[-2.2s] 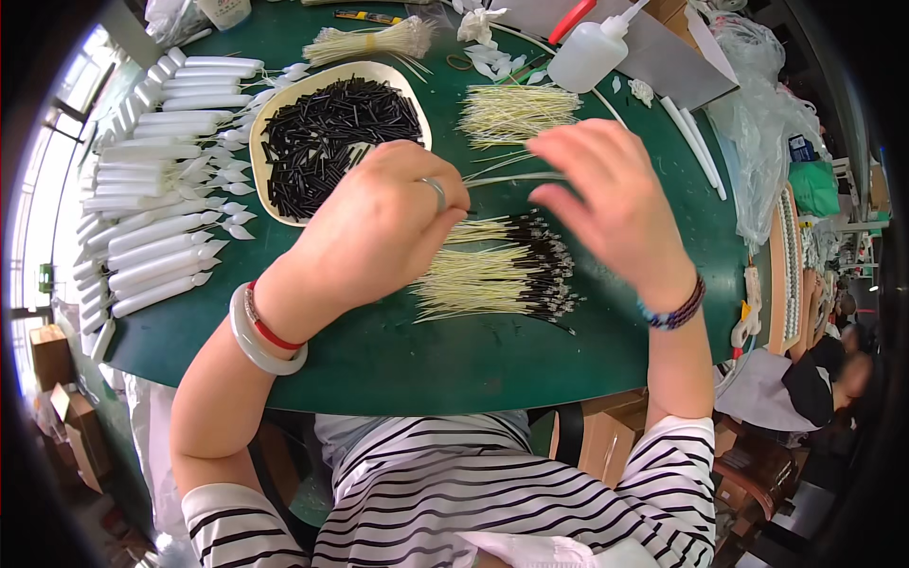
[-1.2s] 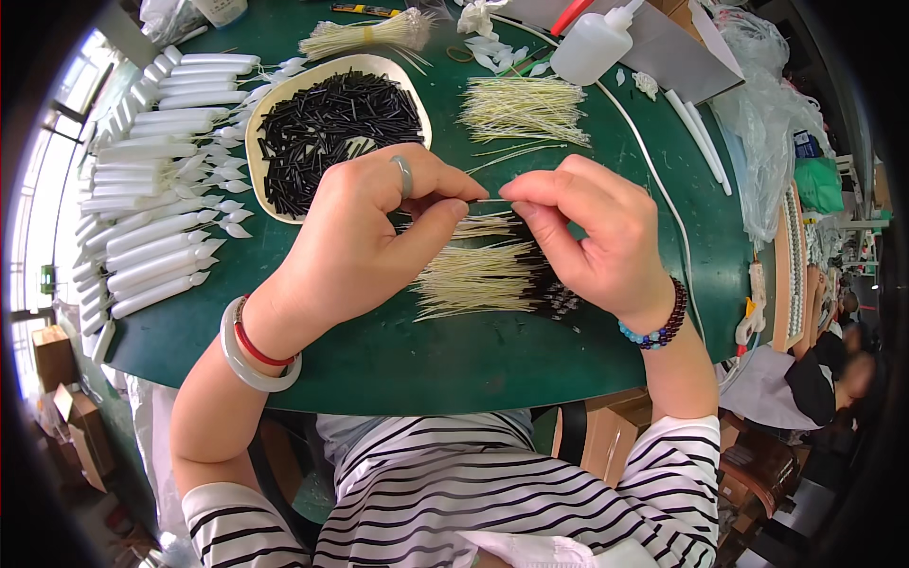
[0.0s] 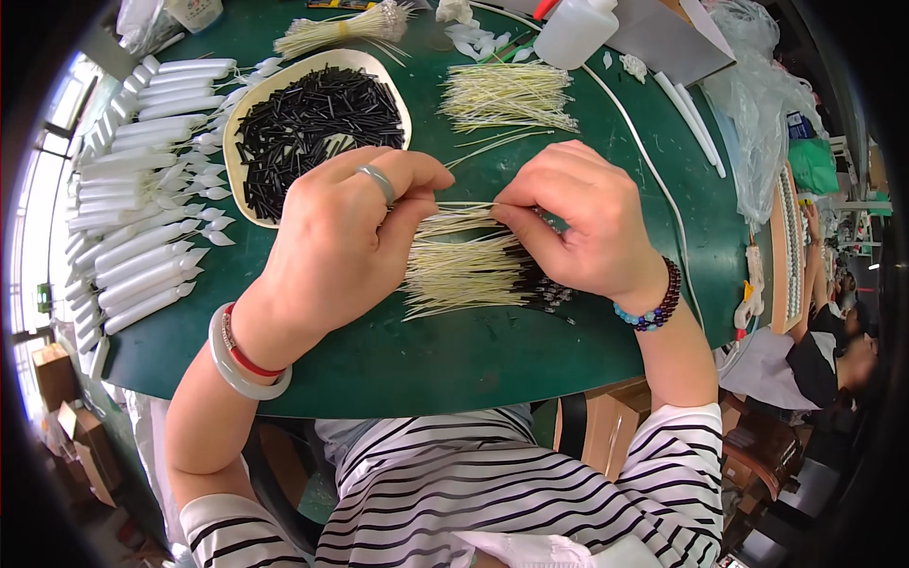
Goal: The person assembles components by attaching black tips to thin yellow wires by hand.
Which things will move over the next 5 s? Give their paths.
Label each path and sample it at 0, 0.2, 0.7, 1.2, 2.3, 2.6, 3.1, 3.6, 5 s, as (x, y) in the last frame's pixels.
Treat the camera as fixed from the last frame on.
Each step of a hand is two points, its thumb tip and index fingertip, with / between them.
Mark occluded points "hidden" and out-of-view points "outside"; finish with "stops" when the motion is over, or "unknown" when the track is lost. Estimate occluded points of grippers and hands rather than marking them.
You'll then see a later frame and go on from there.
thin yellow wire: (469, 203) (452, 191) (459, 210) (459, 210) hidden hidden hidden hidden hidden
thin yellow wire: (494, 143) (494, 143) (491, 141) (487, 151) (483, 198) (484, 200) (482, 205) (474, 211) (463, 208)
small black sleeve: (481, 189) (486, 186) (504, 196) (504, 196) hidden hidden hidden hidden hidden
small black sleeve: hidden hidden hidden hidden (468, 200) (466, 203) (465, 205) hidden (505, 192)
left hand: (421, 203)/(436, 181) (403, 199)/(422, 182) (355, 172)/(353, 155) (367, 149)/(366, 132) (434, 214)/(446, 200) (434, 216)/(446, 202) (435, 219)/(448, 204) (444, 213)/(461, 191) (346, 163)/(352, 143)
right hand: (497, 215)/(512, 208) (508, 193)/(515, 163) (536, 138)/(545, 134) (532, 154)/(538, 146) (504, 202)/(493, 187) (503, 206)/(493, 190) (501, 214)/(495, 195) (489, 225)/(492, 207) (548, 129)/(559, 130)

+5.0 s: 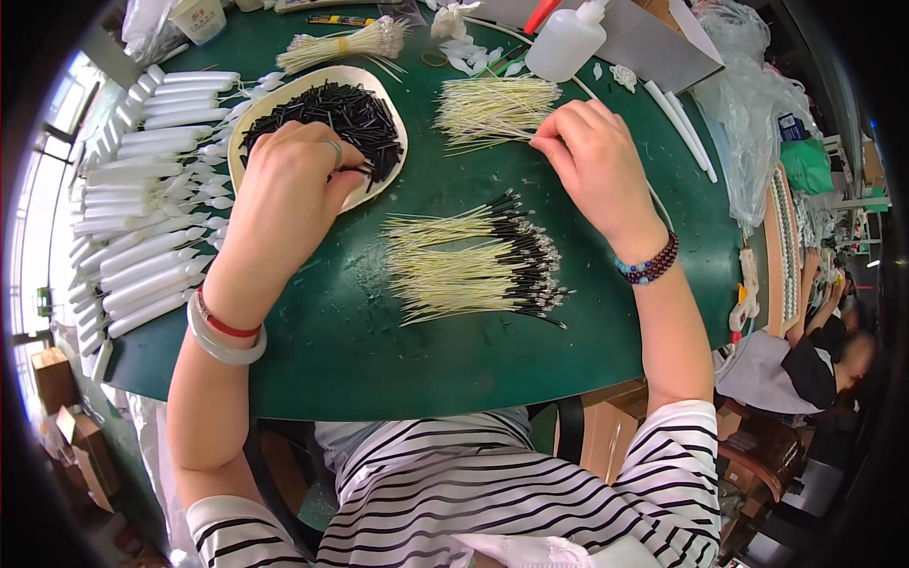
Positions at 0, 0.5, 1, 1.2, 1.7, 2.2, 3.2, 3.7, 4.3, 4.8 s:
thin yellow wire: (504, 132) (503, 147) (479, 194) (485, 199) (484, 203) (485, 207) (465, 212) (467, 218) (456, 213) (456, 213)
small black sleeve: hidden hidden hidden (456, 204) (456, 206) (456, 209) hidden hidden (495, 195) (495, 195)
left hand: (345, 173)/(351, 154) (338, 149)/(343, 141) (430, 227)/(440, 215) (424, 216)/(433, 203) (427, 215)/(439, 204) (428, 217)/(441, 206) (411, 213)/(425, 187) (426, 226)/(432, 217) (358, 170)/(355, 155) (340, 173)/(346, 155)
right hand: (539, 139)/(550, 139) (543, 160)/(543, 155) (503, 207)/(499, 193) (512, 199)/(506, 192) (510, 202)/(504, 195) (510, 211)/(506, 201) (503, 221)/(510, 207) (490, 224)/(503, 220) (540, 143)/(550, 141) (565, 165)/(560, 164)

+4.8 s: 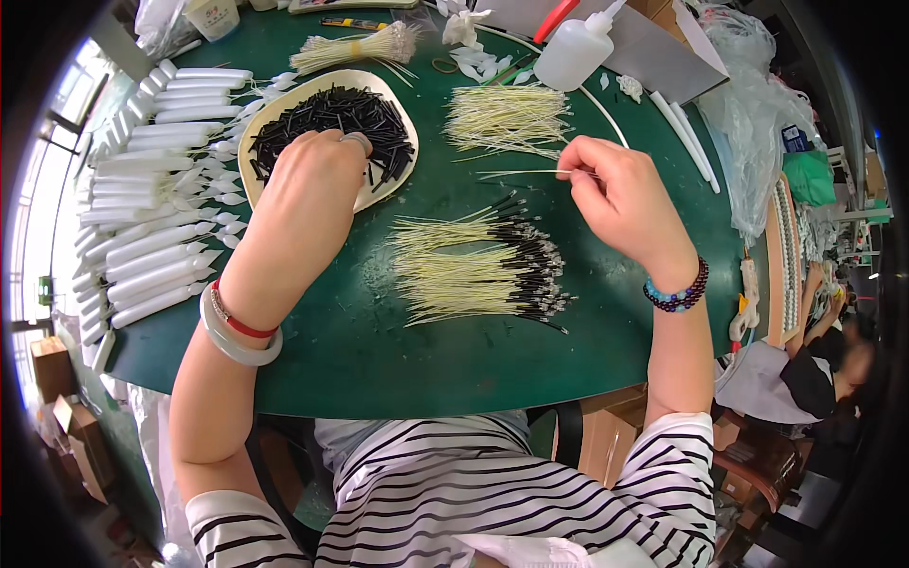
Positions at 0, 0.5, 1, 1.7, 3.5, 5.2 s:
thin yellow wire: (533, 172) (497, 184) (492, 213) (494, 213) (472, 231) hidden
left hand: (350, 175)/(357, 157) (432, 228)/(438, 218) (434, 223)/(447, 211) (434, 227)/(454, 215) (434, 234)/(440, 223) (382, 164)/(384, 154)
right hand: (571, 174)/(566, 173) (547, 182)/(539, 177) (520, 221)/(506, 205) (522, 218)/(507, 206) (495, 240)/(506, 229) (561, 167)/(569, 161)

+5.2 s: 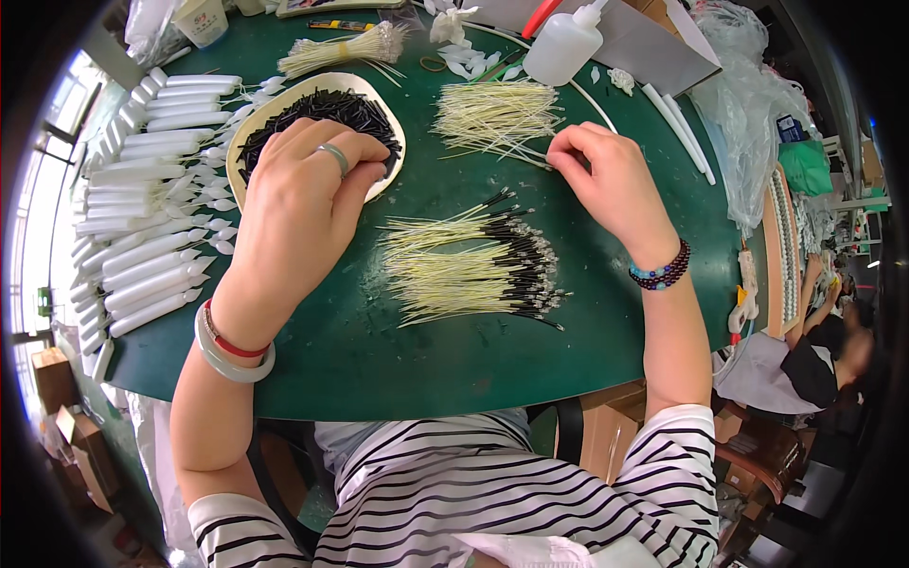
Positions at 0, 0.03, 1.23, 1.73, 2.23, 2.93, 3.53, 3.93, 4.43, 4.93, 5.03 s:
thin yellow wire: (514, 151) (518, 150) (468, 231) (469, 219) (469, 208) (477, 212) (462, 217) (479, 216) (483, 217) (458, 232) (459, 218)
left hand: (371, 165)/(372, 154) (373, 166)/(375, 155) (433, 255)/(446, 240) (403, 256)/(429, 242) (417, 231)/(432, 219) (427, 218)/(437, 209) (429, 228)/(434, 211) (424, 229)/(440, 207) (422, 236)/(444, 217) (431, 228)/(444, 212) (419, 227)/(428, 206)
right hand: (553, 163)/(561, 157) (554, 158)/(562, 154) (494, 242)/(485, 210) (496, 218)/(499, 185) (494, 222)/(479, 204) (496, 215)/(489, 210) (485, 238)/(479, 211) (502, 222)/(488, 210) (502, 223)/(490, 210) (479, 241)/(470, 217) (482, 240)/(484, 216)

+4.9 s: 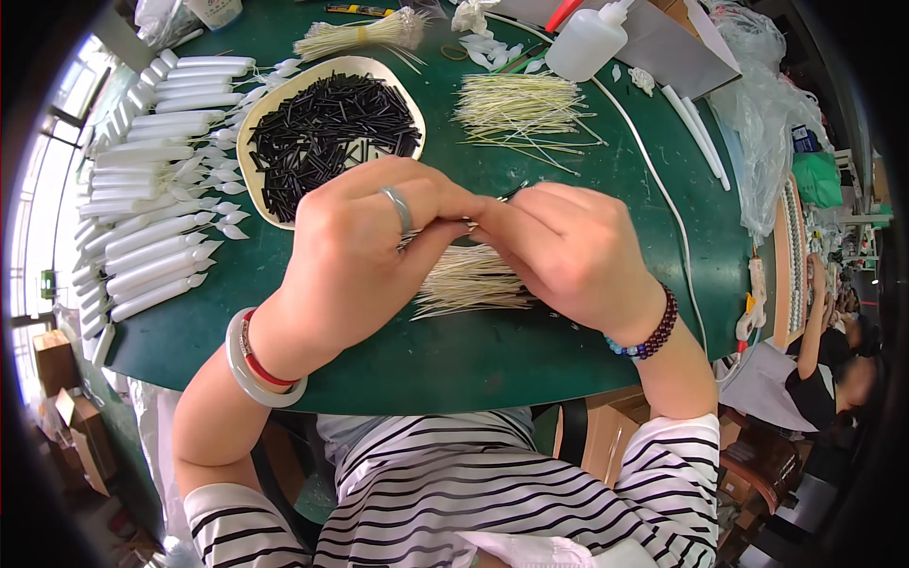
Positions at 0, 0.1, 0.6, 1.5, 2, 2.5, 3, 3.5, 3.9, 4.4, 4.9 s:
thin yellow wire: (473, 224) (475, 211) (475, 229) (473, 210) (470, 206) (470, 206) hidden hidden hidden hidden hidden
thin yellow wire: hidden hidden hidden hidden hidden (519, 146) (507, 171) (504, 195) (492, 194) (496, 198) (479, 215)
left hand: (447, 219)/(462, 203) (435, 218)/(445, 196) (445, 227)/(452, 215) (432, 225)/(441, 217) (354, 169)/(351, 158) (364, 153)/(365, 151) (454, 203)/(457, 192) (445, 229)/(447, 221) (433, 209)/(439, 199) (441, 212)/(457, 200) (444, 214)/(458, 197)
right hand: (494, 235)/(486, 209) (498, 233)/(500, 209) (491, 239)/(498, 221) (528, 186)/(540, 147) (541, 140)/(544, 128) (556, 160)/(570, 157) (541, 180)/(540, 163) (530, 199)/(531, 157) (513, 199)/(506, 185) (512, 201)/(501, 189) (488, 229)/(485, 203)

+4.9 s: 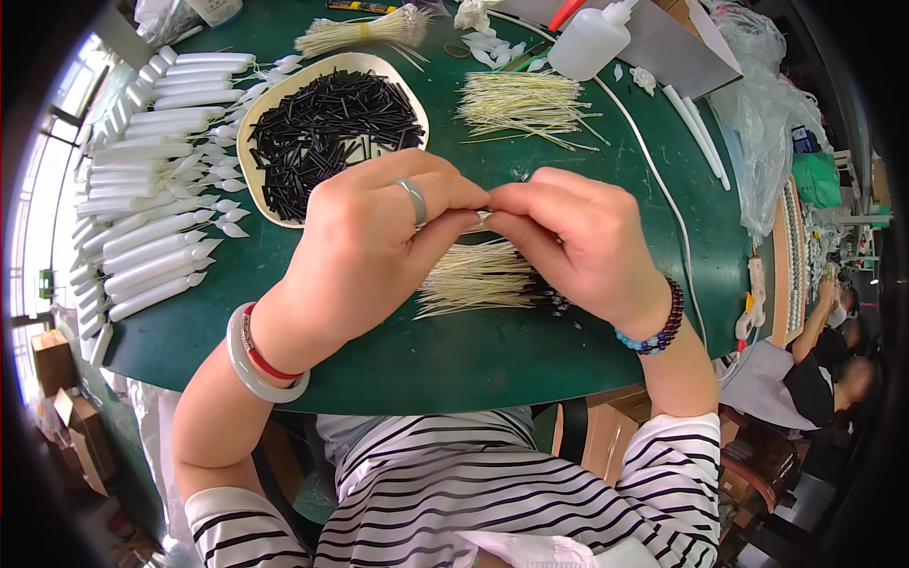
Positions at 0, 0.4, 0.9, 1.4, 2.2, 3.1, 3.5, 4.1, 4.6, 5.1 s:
thin yellow wire: hidden hidden hidden hidden (495, 149) (497, 196) (498, 199) (499, 209) (483, 218) (490, 208)
left hand: (452, 212)/(466, 195) (470, 220)/(488, 203) (441, 211)/(451, 203) (449, 222)/(455, 213) (368, 168)/(374, 153) (451, 238)/(451, 231) (444, 211)/(459, 199) (454, 215)/(478, 202) (464, 215)/(488, 184) (435, 210)/(443, 207)
right hand: (496, 228)/(493, 201) (491, 242)/(495, 221) (518, 217)/(527, 211) (544, 162)/(560, 145) (551, 161)/(548, 154) (528, 198)/(526, 179) (528, 200)/(523, 194) (514, 216)/(515, 206) (495, 236)/(505, 217) (522, 216)/(530, 213)

